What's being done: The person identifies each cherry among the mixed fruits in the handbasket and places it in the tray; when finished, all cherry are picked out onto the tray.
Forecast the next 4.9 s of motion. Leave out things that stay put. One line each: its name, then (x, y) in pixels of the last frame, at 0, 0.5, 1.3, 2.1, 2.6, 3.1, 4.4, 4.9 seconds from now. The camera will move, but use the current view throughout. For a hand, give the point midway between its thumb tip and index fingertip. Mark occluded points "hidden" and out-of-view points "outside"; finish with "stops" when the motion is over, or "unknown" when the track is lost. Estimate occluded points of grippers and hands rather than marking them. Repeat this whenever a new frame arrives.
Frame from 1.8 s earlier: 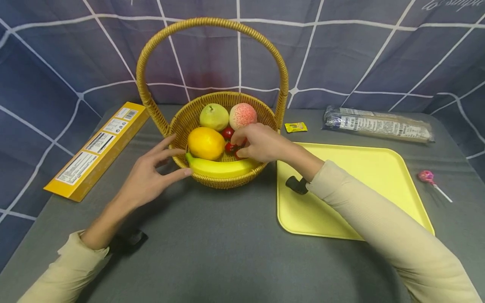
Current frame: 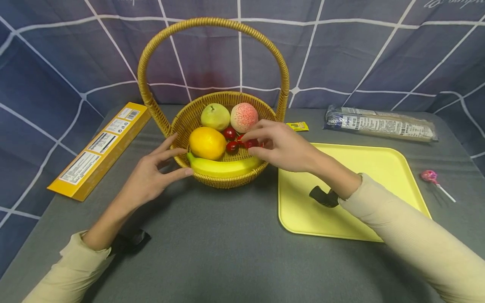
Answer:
red cherry: (251, 145) (289, 143) (308, 156) (305, 159) hidden hidden hidden hidden
right hand: (243, 147) (284, 146) (306, 159) (301, 158) (275, 150) (249, 146) (242, 148) (240, 151)

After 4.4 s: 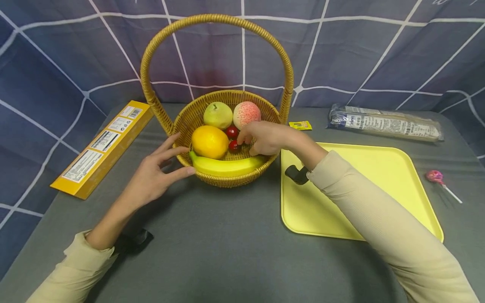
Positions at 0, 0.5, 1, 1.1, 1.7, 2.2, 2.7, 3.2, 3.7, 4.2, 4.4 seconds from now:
red cherry: hidden hidden hidden (247, 147) (245, 144) (270, 147) (325, 144) (328, 156) (327, 160) (327, 161) hidden
right hand: (245, 147) (243, 150) (242, 153) (240, 153) (237, 149) (264, 151) (319, 149) (326, 158) (322, 163) (319, 159) (314, 153)

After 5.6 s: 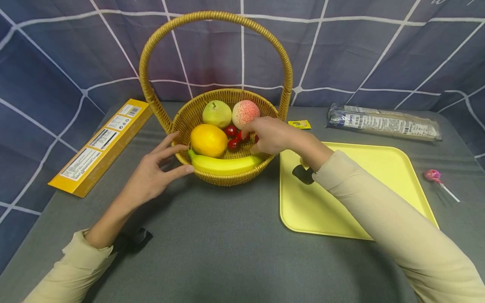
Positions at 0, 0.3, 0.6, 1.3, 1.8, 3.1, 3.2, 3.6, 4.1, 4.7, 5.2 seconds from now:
red cherry: (257, 139) (253, 141) (250, 146) (240, 152) (240, 149) (324, 156) (334, 158) (345, 163) (347, 162) stops
right hand: (245, 144) (244, 145) (246, 148) (238, 153) (237, 149) (320, 159) (329, 162) (342, 163) (345, 162) (337, 155) (270, 142)

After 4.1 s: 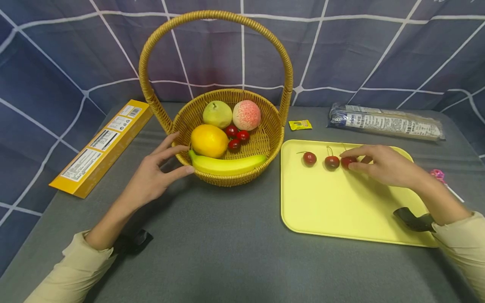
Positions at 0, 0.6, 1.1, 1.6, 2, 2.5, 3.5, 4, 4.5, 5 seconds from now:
red cherry: (234, 145) (234, 145) (234, 145) (234, 145) (233, 146) (232, 147) (257, 149) (302, 151) (317, 171) (317, 176)
right hand: (347, 162) (338, 155) (270, 142) (231, 143) (231, 147) (232, 149) (250, 155) (297, 154) (314, 177) (314, 183)

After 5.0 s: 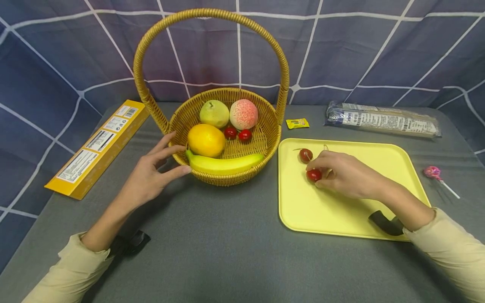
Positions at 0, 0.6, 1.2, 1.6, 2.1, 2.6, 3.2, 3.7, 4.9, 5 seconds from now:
red cherry: (245, 136) (245, 136) (245, 136) (245, 136) (244, 139) (244, 141) (243, 139) (257, 140) (334, 176) (334, 178)
right hand: (311, 181) (306, 170) (254, 141) (238, 138) (239, 143) (242, 145) (236, 141) (248, 145) (329, 179) (329, 178)

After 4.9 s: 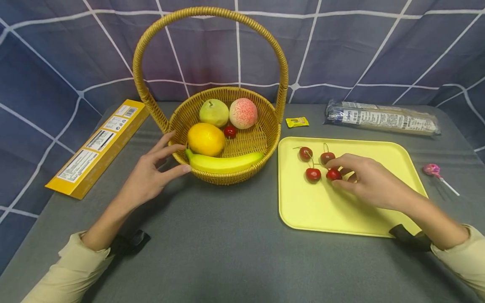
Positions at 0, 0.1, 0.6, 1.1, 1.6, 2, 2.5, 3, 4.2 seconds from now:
red cherry: (333, 174) (334, 176) (334, 176) (328, 184) stops
red cherry: (230, 132) (230, 132) (230, 132) (230, 132) (230, 132) (230, 132) (231, 134) (232, 142) (248, 139)
right hand: (329, 177) (329, 176) (330, 177) (322, 165) (269, 144) (233, 138) (225, 139) (228, 144) (240, 143)

